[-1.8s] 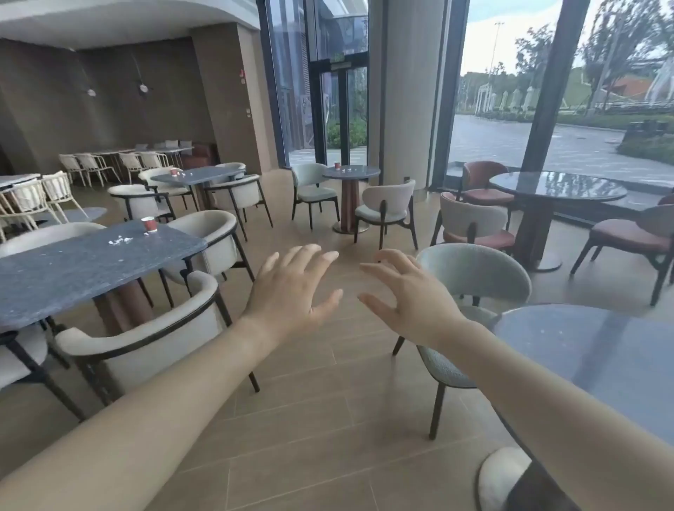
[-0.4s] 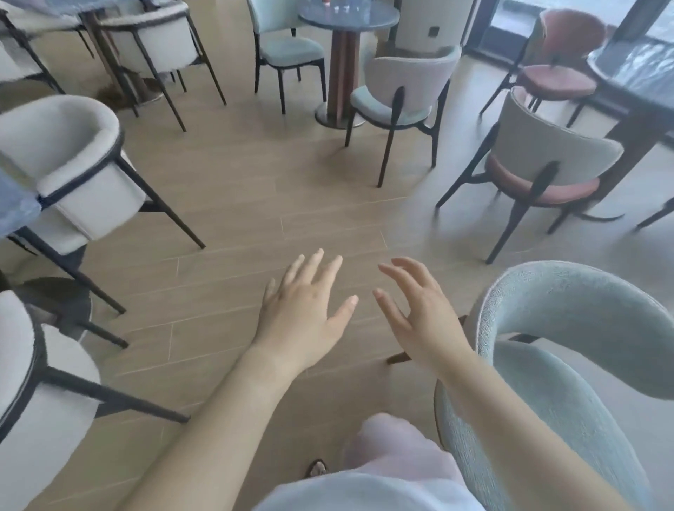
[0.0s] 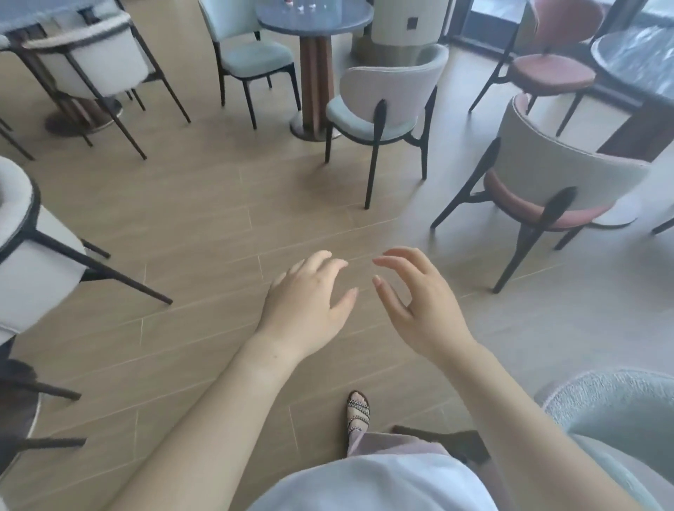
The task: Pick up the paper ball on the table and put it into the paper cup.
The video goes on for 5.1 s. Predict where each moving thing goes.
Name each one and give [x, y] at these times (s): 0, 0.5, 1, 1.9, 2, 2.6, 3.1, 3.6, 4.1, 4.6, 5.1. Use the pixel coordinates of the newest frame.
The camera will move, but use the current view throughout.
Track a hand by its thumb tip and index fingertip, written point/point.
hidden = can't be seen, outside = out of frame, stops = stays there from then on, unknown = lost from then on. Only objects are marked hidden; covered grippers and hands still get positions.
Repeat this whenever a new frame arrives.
red paper cup: outside outside outside outside outside outside outside outside outside [303, 1] [307, 0]
left hand: [355, 286]/[345, 258] [312, 130]/[306, 129] [275, 43]/[272, 48] outside outside outside outside outside outside outside outside
right hand: [378, 278]/[374, 263] [329, 123]/[328, 125] [284, 37]/[284, 43] outside outside outside outside [299, 2]/[298, 3] [309, 3]/[306, 4] [314, 9]/[311, 11] [323, 8]/[321, 10]

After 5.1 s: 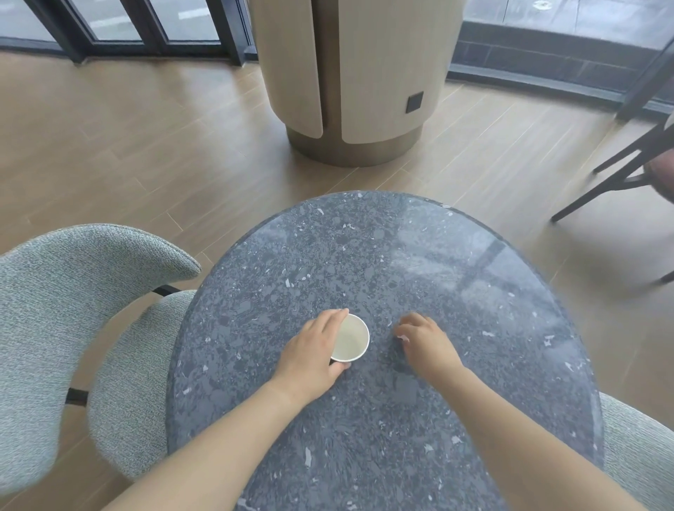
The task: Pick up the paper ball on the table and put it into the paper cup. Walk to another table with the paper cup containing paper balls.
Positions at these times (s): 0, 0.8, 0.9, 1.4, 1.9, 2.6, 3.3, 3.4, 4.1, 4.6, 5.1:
red paper cup: [348, 338] [344, 349] [336, 358] [199, 413] outside outside outside outside outside outside outside
left hand: [352, 358]/[347, 305] [355, 369]/[337, 305] [346, 378]/[327, 312] [197, 450]/[160, 383] outside unknown
right hand: [411, 338]/[394, 332] [350, 352]/[329, 338] [338, 362]/[318, 348] [202, 449]/[183, 443] outside outside outside outside outside outside outside

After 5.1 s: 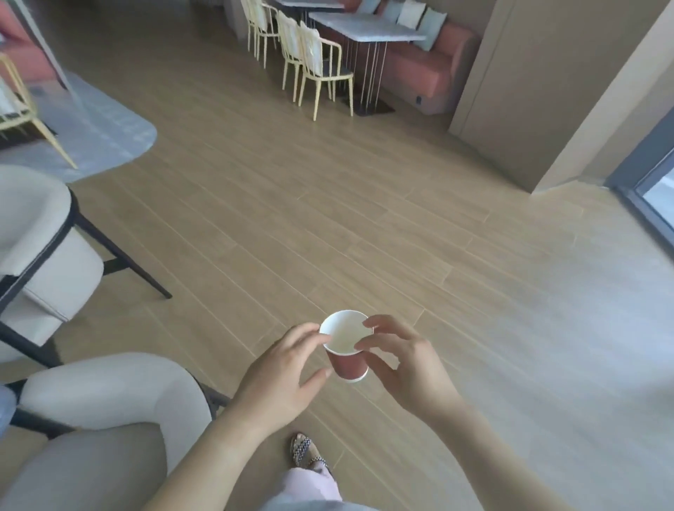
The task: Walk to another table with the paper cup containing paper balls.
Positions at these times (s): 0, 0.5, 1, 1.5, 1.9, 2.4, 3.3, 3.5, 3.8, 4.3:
red paper cup: [347, 343] [210, 200] [170, 119] [80, 84] [3, 57] outside outside outside outside outside
left hand: [330, 368]/[332, 338] [209, 210]/[200, 206] [169, 124]/[166, 123] [81, 90]/[78, 88] [3, 62]/[2, 60] outside outside outside outside outside
right hand: [366, 355]/[358, 350] [231, 208]/[225, 202] [187, 123]/[183, 118] [94, 86]/[91, 84] [18, 61]/[15, 59] outside outside outside outside outside

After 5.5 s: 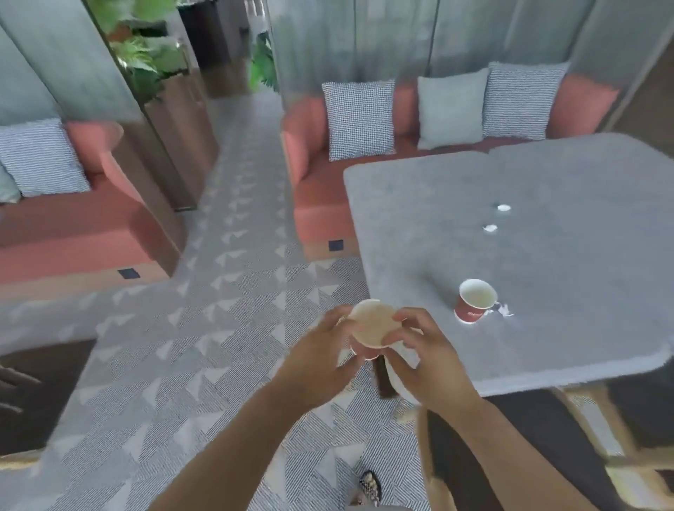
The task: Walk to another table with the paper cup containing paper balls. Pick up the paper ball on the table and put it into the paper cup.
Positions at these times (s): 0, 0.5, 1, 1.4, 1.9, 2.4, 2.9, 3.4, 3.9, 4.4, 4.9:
red paper cup: [372, 328] [484, 279] [487, 279] [478, 288] [474, 284] [480, 245] stops
red paper cup: [475, 301] [475, 301] [475, 301] [469, 302] [468, 294] [475, 255] [475, 261] stops
crumpled white paper ball: [505, 311] [505, 311] [505, 311] [505, 311] [505, 311] [491, 308] [517, 268] hidden hidden hidden hidden
crumpled white paper ball: [490, 228] [490, 228] [490, 228] [490, 228] [490, 228] [490, 228] [490, 228] [490, 228] [503, 222] [500, 209] [504, 212]
left hand: [363, 355]/[365, 326] [460, 299]/[474, 284] [465, 278]/[480, 275] [474, 278]/[499, 268] [474, 264]/[481, 272] [478, 230]/[484, 232] [472, 213]/[476, 216] [472, 215]/[487, 205] [469, 219]/[483, 204] [472, 212]/[485, 201] [490, 205]/[502, 204]
right hand: [383, 350]/[386, 345] [488, 305]/[489, 301] [488, 290]/[488, 290] [489, 291]/[488, 288] [504, 298]/[504, 291] [495, 305]/[491, 294] [518, 262]/[509, 255] [505, 216]/[497, 209] [501, 222]/[498, 220] [505, 212]/[506, 210] [499, 213]/[506, 213]

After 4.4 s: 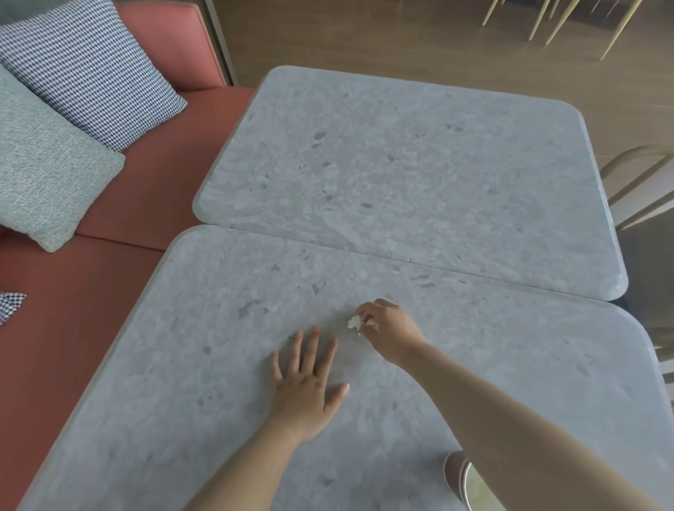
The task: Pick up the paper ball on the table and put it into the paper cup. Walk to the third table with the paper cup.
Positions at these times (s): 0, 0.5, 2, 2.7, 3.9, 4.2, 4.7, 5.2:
red paper cup: [479, 487] [479, 487] [544, 497] outside hidden hidden hidden hidden
red paper cup: [463, 479] [463, 479] [520, 484] outside hidden hidden hidden hidden
crumpled white paper ball: [355, 323] [422, 377] hidden hidden hidden hidden hidden hidden
crumpled white paper ball: [370, 320] [443, 377] hidden hidden hidden hidden hidden hidden
left hand: [344, 383]/[329, 338] [403, 400]/[389, 355] outside/[565, 467] outside/[646, 509] unknown
right hand: [366, 323]/[357, 314] [419, 387]/[419, 368] outside outside unknown

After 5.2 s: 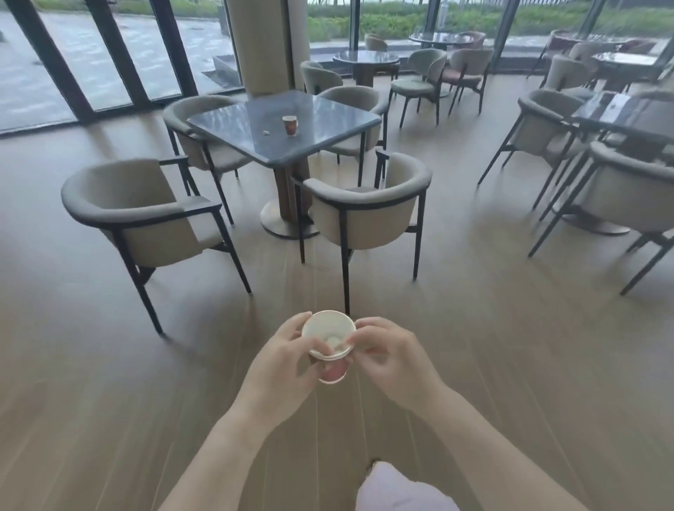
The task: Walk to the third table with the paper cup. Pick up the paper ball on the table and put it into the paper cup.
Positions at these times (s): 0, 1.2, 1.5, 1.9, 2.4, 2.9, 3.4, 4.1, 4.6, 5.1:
red paper cup: [330, 340] [264, 137] [265, 127] [269, 112] [283, 99] [287, 110] [286, 118] stops
red paper cup: [332, 365] [262, 139] [263, 128] [267, 111] [281, 98] [282, 108] [283, 115] hidden hidden hidden
left hand: [329, 368]/[332, 361] [260, 139]/[260, 130] [261, 126]/[259, 116] [266, 112]/[265, 104] [277, 100]/[278, 91] [272, 105]/[275, 97] [279, 114]/[284, 107] [281, 112]/[283, 104] [271, 123]/[271, 118] [277, 128]/[272, 120]
right hand: [353, 352]/[346, 346] [272, 139]/[269, 132] [271, 129]/[270, 124] [274, 114]/[273, 111] [288, 103]/[287, 100] [288, 110]/[288, 108] [287, 119]/[288, 115] [292, 115]/[291, 112] [293, 124]/[293, 122] [295, 119]/[294, 119]

